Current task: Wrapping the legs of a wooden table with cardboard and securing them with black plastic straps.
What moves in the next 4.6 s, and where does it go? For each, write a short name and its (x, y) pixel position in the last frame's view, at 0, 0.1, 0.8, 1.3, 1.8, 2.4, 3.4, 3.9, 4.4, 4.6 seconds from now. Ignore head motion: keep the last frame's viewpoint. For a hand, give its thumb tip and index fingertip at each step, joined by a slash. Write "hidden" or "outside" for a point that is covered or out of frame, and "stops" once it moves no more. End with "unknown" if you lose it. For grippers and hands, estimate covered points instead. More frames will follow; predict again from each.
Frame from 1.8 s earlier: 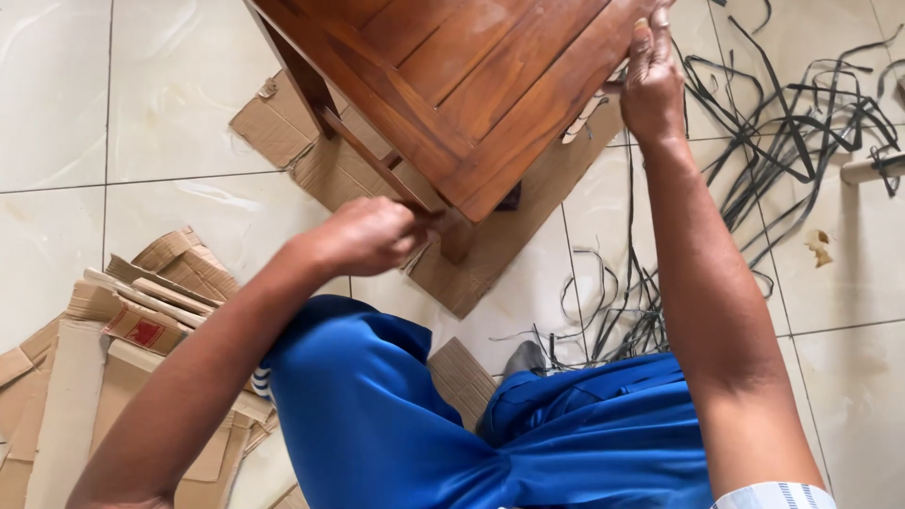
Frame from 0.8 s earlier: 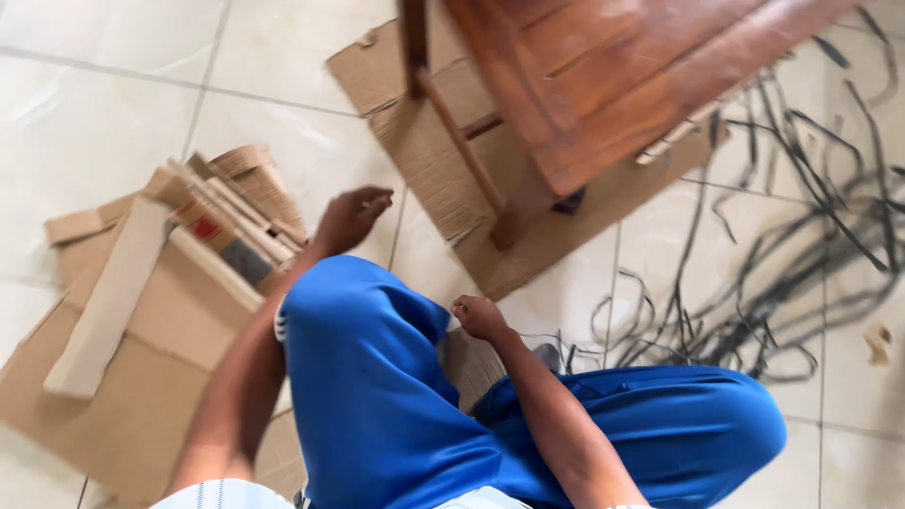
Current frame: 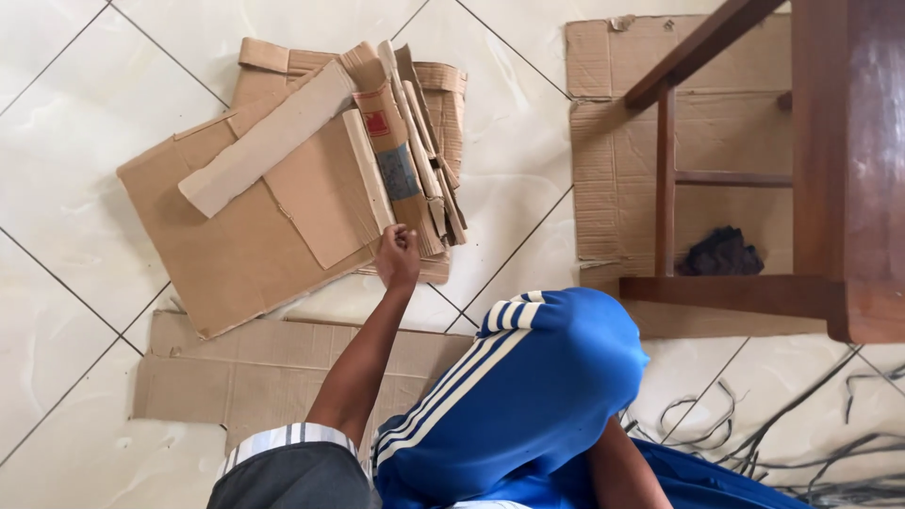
folded cardboard strip with red label: (392, 156) (389, 157) (449, 145) (662, 306) (666, 322) (692, 321) (650, 306) stops
short black plastic strap: hidden hidden hidden hidden hidden hidden (632, 428) (697, 406) (669, 377) (679, 375)
left hand: (413, 232)/(404, 229) (429, 230)/(411, 229) (443, 251)/(426, 261) (574, 313)/(585, 291) (633, 276)/(647, 252) (724, 361)/(704, 306) (644, 387)/(619, 345) (678, 417)/(671, 406) (680, 375)/(668, 373) (684, 378)/(671, 376)
right hand: (525, 328)/(537, 304) (519, 325)/(528, 302) (539, 307)/(537, 297) (608, 341)/(627, 311) (658, 350)/(661, 332) (686, 344)/(689, 337) (620, 444)/(623, 437) (684, 422)/(690, 418) (632, 413)/(640, 397) (677, 395)/(675, 386)

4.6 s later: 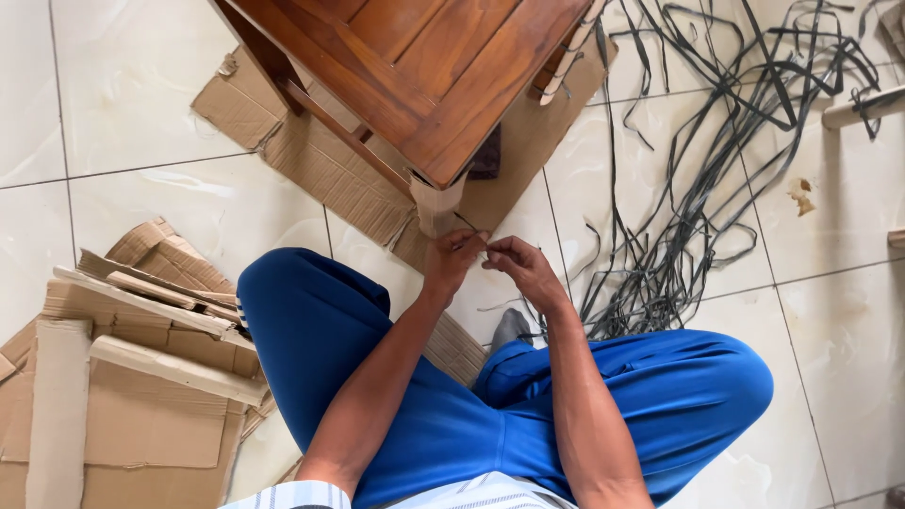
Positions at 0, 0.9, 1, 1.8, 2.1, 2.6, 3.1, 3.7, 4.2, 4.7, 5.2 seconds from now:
folded cardboard strip with red label: (436, 204) (440, 192) (443, 189) (438, 217) (437, 213) (438, 207) (444, 211) (438, 185) stops
short black plastic strap: (481, 239) (509, 211) (515, 178) (431, 189) (433, 182) (423, 171) (431, 191) (450, 183) (455, 186) (455, 196) (445, 191)
left hand: (486, 237)/(484, 242) (468, 194)/(430, 165) (477, 193)/(439, 166) (446, 210)/(452, 176) (418, 148)/(434, 172) (413, 144)/(419, 156) (428, 194)/(431, 193) (440, 194)/(442, 197) (451, 202)/(452, 202) stops
right hand: (489, 255)/(487, 249) (512, 213)/(508, 217) (517, 186)/(516, 192) (441, 193)/(464, 154) (445, 191)/(462, 157) (446, 188)/(462, 152) (440, 188)/(467, 149) (475, 182)/(486, 176) (466, 198)/(459, 203) (455, 223)/(455, 237) (448, 190)/(450, 199)

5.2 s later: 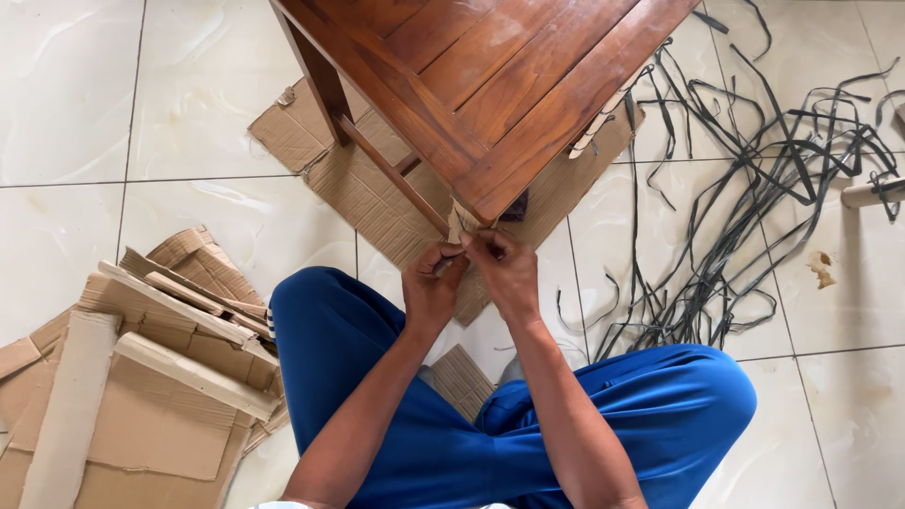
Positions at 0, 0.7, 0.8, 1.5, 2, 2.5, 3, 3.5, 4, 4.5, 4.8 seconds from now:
left hand: (468, 254)/(466, 253) (460, 249)/(466, 247) (461, 244)/(465, 243) (441, 222)/(461, 229) (466, 233)/(466, 235) (472, 247)/(471, 234) (461, 240)/(465, 244) (460, 238)/(464, 239) (460, 237)/(462, 237) stops
right hand: (467, 237)/(467, 245) (480, 245)/(475, 239) (478, 245)/(470, 238) (484, 241)/(483, 242) (481, 238)/(488, 237) (480, 243)/(476, 240) (495, 249)/(489, 241) (487, 249)/(492, 235) (479, 240)/(484, 221) (487, 237)/(498, 221) (487, 239)/(504, 218)

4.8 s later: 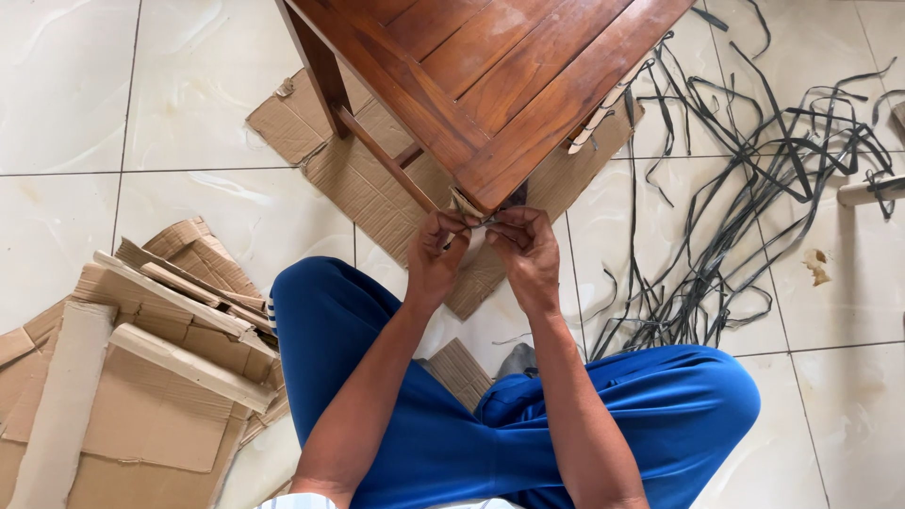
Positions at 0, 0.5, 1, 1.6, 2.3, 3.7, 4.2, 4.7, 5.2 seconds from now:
left hand: (467, 229)/(467, 235) (469, 226)/(469, 232) (462, 218)/(461, 221) (460, 212)/(458, 214) (459, 218)/(458, 222) (454, 218)/(457, 222) (468, 239)/(473, 244) (473, 237)/(474, 241) (475, 238)/(474, 232)
right hand: (489, 236)/(507, 215) (487, 228)/(491, 229) (509, 217)/(505, 220) (502, 217)/(505, 224) (495, 231)/(490, 226) (502, 234)/(489, 225) (496, 243)/(491, 230) (482, 245)/(475, 231) (482, 237)/(479, 232)

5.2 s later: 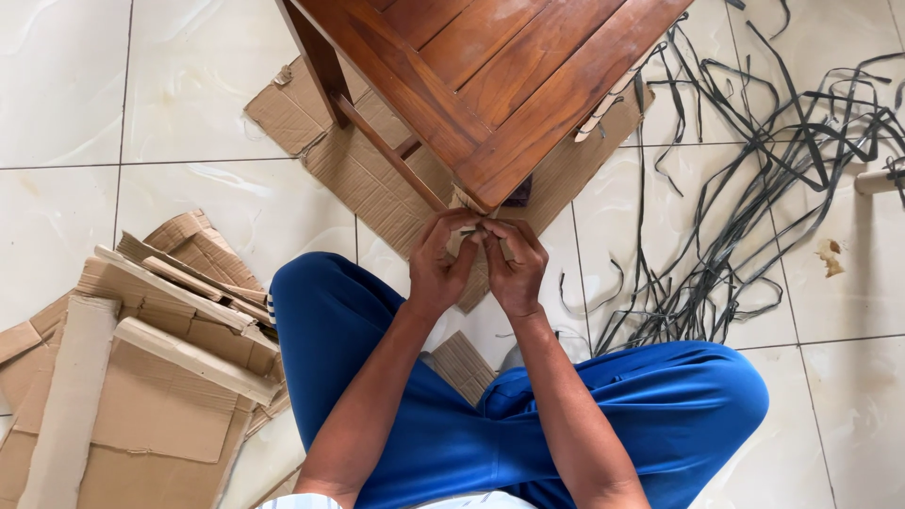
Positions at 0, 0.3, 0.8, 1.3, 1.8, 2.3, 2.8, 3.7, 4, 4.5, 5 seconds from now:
left hand: (478, 229)/(476, 222) (469, 222)/(485, 215) (469, 219)/(478, 216) (469, 221)/(478, 219) (467, 221)/(478, 219) (468, 222)/(475, 215) (464, 217)/(473, 214) (462, 220)/(459, 218) (471, 229)/(473, 225) (471, 222)/(473, 227) (475, 245)/(469, 256)
right hand: (485, 227)/(481, 221) (487, 227)/(482, 221) (484, 227)/(492, 223) (487, 226)/(484, 220) (485, 232)/(480, 225) (482, 230)/(479, 223) (482, 229)/(478, 224) (487, 242)/(483, 247) (483, 245)/(479, 249) (482, 250)/(477, 250) (497, 283)/(497, 279)

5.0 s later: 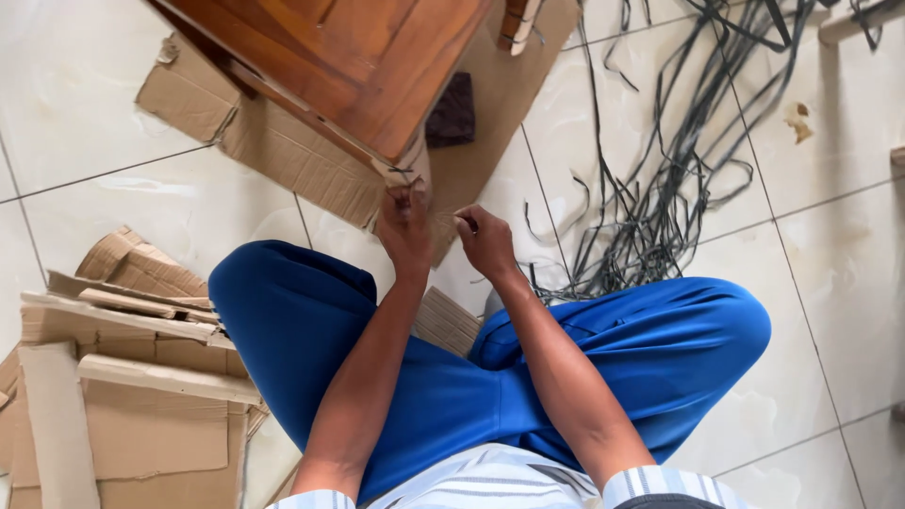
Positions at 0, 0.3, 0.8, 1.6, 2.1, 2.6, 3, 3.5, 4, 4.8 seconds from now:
short black plastic strap: hidden hidden (527, 279) (521, 255) (496, 224) (502, 147) (453, 200) (450, 172) (429, 184) (407, 185)
left hand: (421, 188)/(419, 202) (487, 234)/(477, 235) (507, 278)/(501, 271) (520, 256)/(511, 251) (475, 212)/(472, 225) (399, 213)/(399, 214) (377, 158)/(377, 114) (359, 166)/(363, 161) (376, 163)/(381, 164) (406, 186)/(401, 186)
right hand: (459, 222)/(459, 217) (505, 244)/(503, 240) (546, 291)/(537, 288) (522, 259)/(521, 248) (519, 229)/(519, 233) (507, 152)/(504, 155) (422, 132)/(422, 123) (438, 124)/(448, 140) (441, 172)/(435, 173) (418, 197)/(417, 198)

